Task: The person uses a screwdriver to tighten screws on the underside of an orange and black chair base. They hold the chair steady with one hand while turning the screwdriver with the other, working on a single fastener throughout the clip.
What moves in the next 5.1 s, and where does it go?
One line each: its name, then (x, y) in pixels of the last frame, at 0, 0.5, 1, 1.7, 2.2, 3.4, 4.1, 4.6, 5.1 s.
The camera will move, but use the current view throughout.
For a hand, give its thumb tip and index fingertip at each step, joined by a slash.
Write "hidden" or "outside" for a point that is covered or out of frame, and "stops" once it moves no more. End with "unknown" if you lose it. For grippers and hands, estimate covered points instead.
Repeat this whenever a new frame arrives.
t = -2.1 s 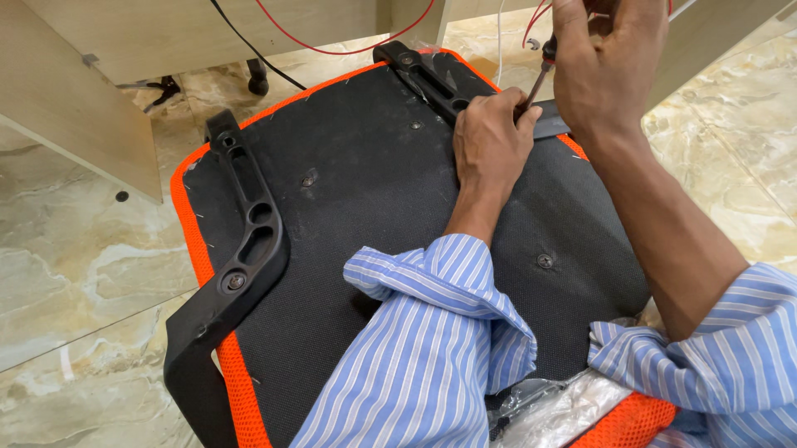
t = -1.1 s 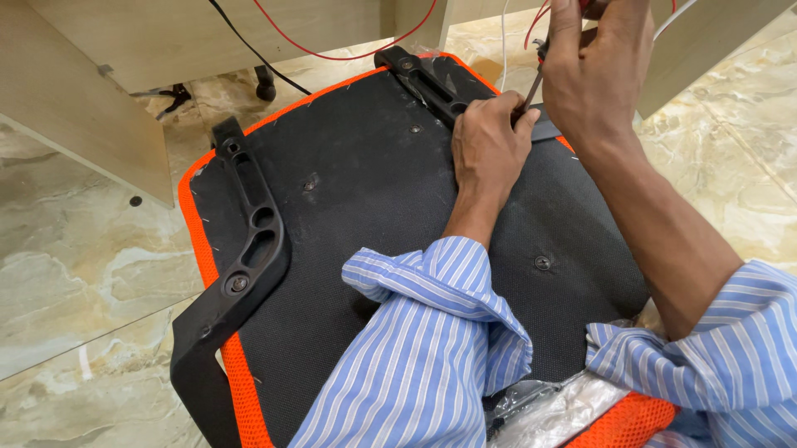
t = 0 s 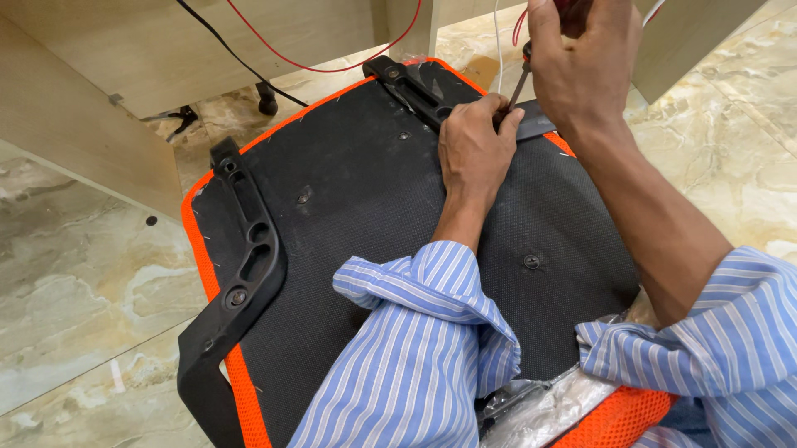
right hand: outside/(561, 1) outside (536, 2)/outside (510, 5)/outside outside (526, 11)/outside (512, 18)/(563, 4) (525, 10)/(559, 0) (535, 11)/(568, 1)

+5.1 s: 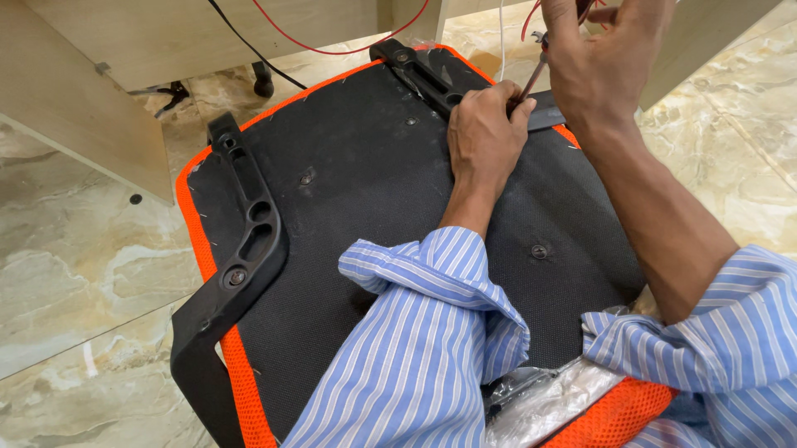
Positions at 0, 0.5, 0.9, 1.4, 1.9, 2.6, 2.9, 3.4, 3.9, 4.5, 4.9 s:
red and black screwdriver: (545, 49) (543, 49) (545, 43) (546, 40) (545, 45) (543, 50) (542, 48) (544, 49) (544, 48) (533, 38) (510, 77)
left hand: (533, 100)/(519, 99) (533, 99)/(518, 102) (532, 99)/(517, 100) (533, 98)/(518, 98) (533, 100)/(517, 101) (533, 103)/(516, 107) (533, 102)/(518, 100) (532, 104)/(518, 104) (531, 101)/(520, 90) (527, 124)/(520, 109) (518, 153)/(516, 112)
right hand: outside outside outside outside outside (522, 11)/outside (565, 10)/(585, 4) outside/(577, 9) (539, 16)/(546, 19) (511, 46)/(536, 20) (499, 89)/(522, 82)

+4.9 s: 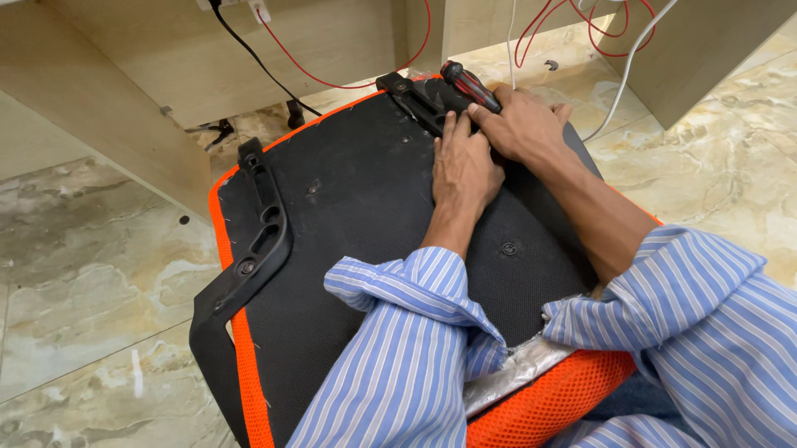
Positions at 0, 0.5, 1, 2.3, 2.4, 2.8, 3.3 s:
red and black screwdriver: (483, 97) (470, 102) (455, 109) (426, 67) (440, 52) (466, 104) (453, 115)
left hand: (492, 159)/(488, 125) (469, 146)/(478, 141) (346, 164)/(347, 146) (261, 236)/(238, 231) (258, 236)/(235, 230) (271, 219)/(232, 229) (252, 230)/(234, 227)
right hand: (472, 107)/(497, 101) (462, 115)/(484, 111) (448, 123)/(472, 109) (418, 85)/(435, 60) (432, 71)/(453, 56) (476, 116)/(482, 98) (469, 129)/(469, 113)

